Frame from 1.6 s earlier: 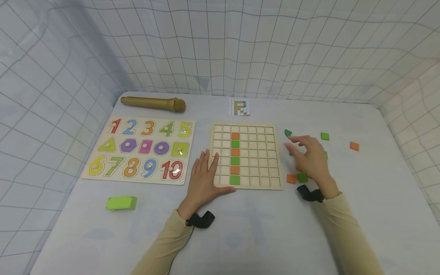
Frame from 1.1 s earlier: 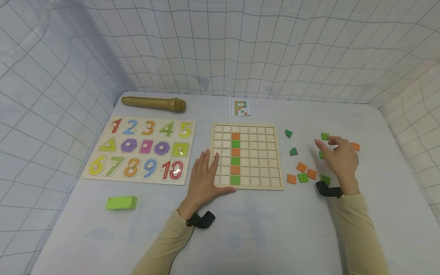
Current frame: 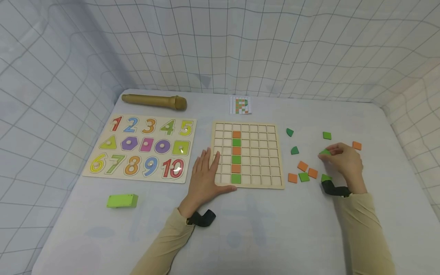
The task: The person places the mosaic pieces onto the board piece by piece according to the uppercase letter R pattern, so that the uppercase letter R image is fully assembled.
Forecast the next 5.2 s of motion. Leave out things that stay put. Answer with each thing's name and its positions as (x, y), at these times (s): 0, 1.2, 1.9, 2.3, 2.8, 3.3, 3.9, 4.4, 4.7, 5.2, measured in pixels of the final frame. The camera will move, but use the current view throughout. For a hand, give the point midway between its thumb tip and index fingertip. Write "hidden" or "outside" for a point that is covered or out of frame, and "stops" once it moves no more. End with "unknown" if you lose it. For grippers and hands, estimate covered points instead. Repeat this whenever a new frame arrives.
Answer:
light green square tile: (324, 153) (249, 133) (245, 135) stops
right hand: (317, 153) (243, 131) (239, 134) (240, 135) (252, 128) (306, 116) (347, 131) (347, 143) (347, 146) (347, 147)

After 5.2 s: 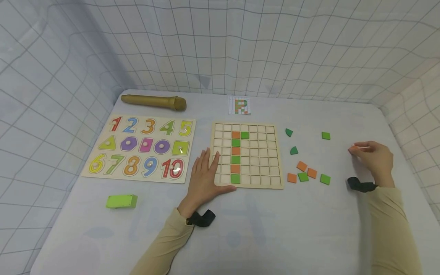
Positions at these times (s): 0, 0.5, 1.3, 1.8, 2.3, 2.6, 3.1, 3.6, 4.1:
orange square tile: (353, 147) (324, 134) (264, 129) (254, 134) stops
right hand: (345, 147) (317, 135) (258, 131) (248, 133) (247, 135) (248, 135) (248, 135) (250, 136) (266, 130)

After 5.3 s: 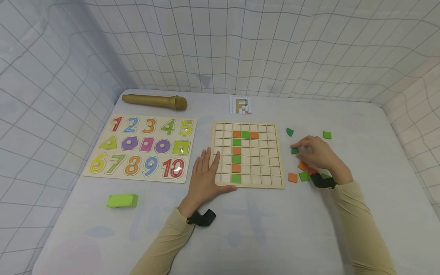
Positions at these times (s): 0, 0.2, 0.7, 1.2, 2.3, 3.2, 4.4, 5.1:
dark green quarter-circle tile: (295, 150) (295, 151) (295, 151) (299, 150) (279, 137) (263, 136) stops
right hand: (287, 152) (288, 152) (289, 151) (293, 152) (272, 139) (256, 135) (259, 136) (300, 118)

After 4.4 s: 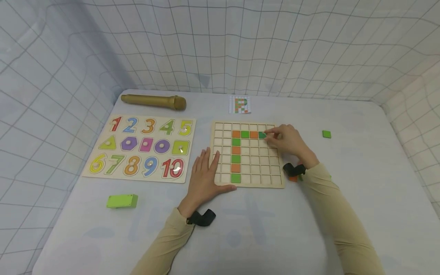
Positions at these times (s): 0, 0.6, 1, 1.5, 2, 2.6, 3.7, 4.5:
light green square tile: (327, 134) (326, 133) (326, 133) (326, 133) (325, 137) (324, 138) (269, 139) (263, 143)
right hand: (259, 136) (300, 117) (313, 121) (317, 131) (319, 137) (319, 138) (265, 138) (258, 140)

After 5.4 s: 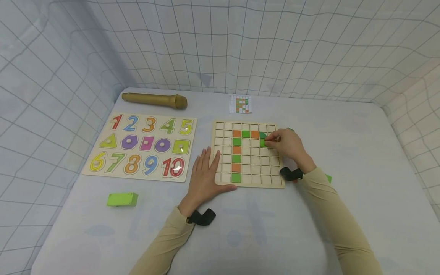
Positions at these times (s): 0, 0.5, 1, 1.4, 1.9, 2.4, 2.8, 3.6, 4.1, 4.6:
dark green quarter-circle tile: hidden hidden (289, 132) (290, 130) (290, 131) (285, 129) (270, 144) (263, 151) stops
right hand: (258, 142) (273, 125) (284, 127) (285, 131) (284, 132) (280, 131) (264, 142) (255, 149) (255, 150) (266, 137)

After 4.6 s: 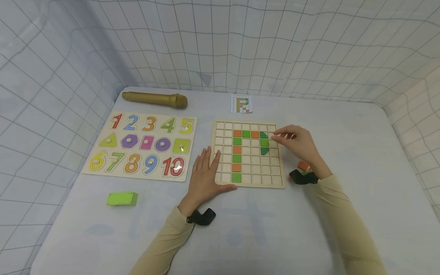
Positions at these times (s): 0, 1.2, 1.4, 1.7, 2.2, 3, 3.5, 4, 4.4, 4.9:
orange square tile: (303, 166) (303, 165) (304, 166) (303, 165) (295, 156) (256, 149) stops
right hand: (266, 137) (295, 163) (295, 166) (295, 166) (287, 159) (248, 151) (247, 150) (248, 152) (253, 148) (299, 145)

